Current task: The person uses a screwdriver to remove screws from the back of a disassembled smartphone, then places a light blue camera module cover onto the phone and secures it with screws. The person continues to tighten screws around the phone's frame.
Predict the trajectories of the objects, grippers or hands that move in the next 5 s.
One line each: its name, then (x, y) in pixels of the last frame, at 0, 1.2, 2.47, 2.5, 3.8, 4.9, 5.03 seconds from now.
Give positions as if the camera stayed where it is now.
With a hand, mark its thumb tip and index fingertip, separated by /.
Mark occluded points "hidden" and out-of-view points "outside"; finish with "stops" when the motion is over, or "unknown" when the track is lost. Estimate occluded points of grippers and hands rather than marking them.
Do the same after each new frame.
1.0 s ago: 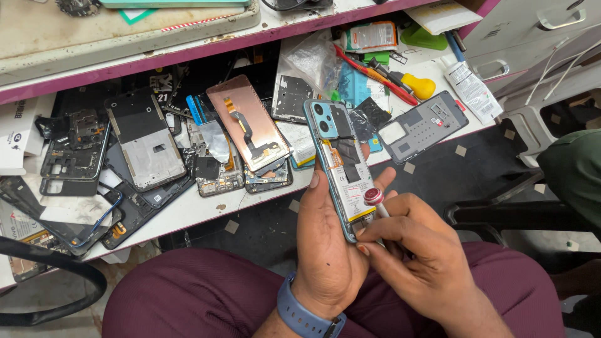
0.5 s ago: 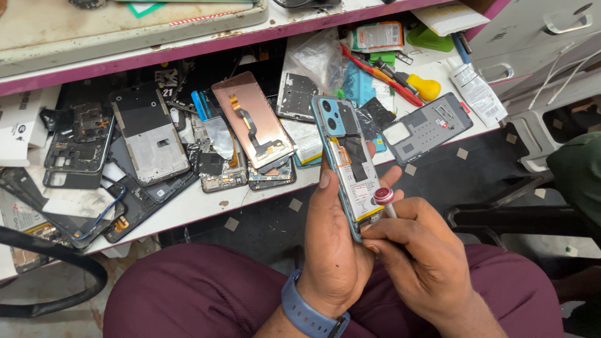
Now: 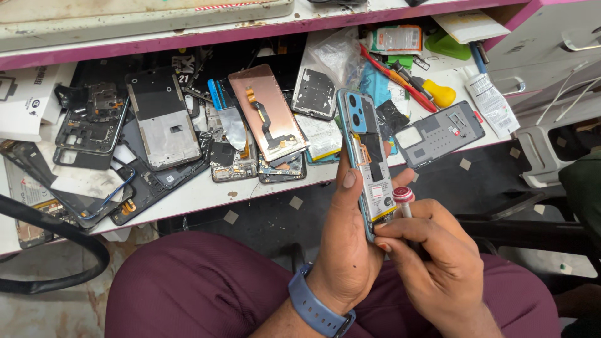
light blue smartphone with exposed battery: (366, 161) (346, 164) (347, 163) (347, 163) (316, 141) (348, 174) (338, 169)
silver precision screwdriver with red cap: (408, 212) (390, 235) (417, 219) (438, 217) (401, 217) (437, 239) (427, 240)
left hand: (343, 172)/(367, 134) (304, 170)/(357, 140) (296, 166)/(351, 132) (297, 166)/(353, 132) (265, 165)/(323, 134) (308, 198)/(342, 156) (296, 195)/(335, 157)
right hand: (380, 241)/(385, 227) (367, 239)/(365, 225) (396, 251)/(397, 220) (403, 251)/(412, 218) (393, 220)/(441, 192) (407, 246)/(448, 223) (409, 252)/(446, 222)

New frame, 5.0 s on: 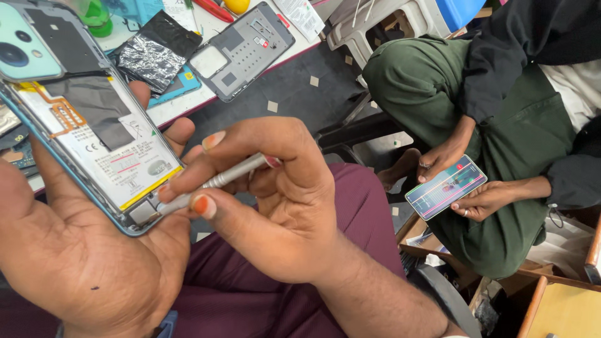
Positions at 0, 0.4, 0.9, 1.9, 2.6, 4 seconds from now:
light blue smartphone with exposed battery: (83, 115) (95, 107) (99, 115) (102, 110) (144, 125) (172, 141)
silver precision screwdriver with red cap: (218, 181) (218, 183) (225, 181) (233, 179) (347, 73) (338, 78)
left hand: outside/(83, 97) (10, 177)/(98, 88) outside/(107, 89) outside/(100, 74) (68, 138)/(146, 85) (108, 141)/(160, 110)
right hand: (201, 205)/(235, 151) (204, 202)/(231, 152) (193, 206)/(240, 143) (238, 174)/(261, 146) (361, 78)/(363, 74) (353, 80)/(353, 78)

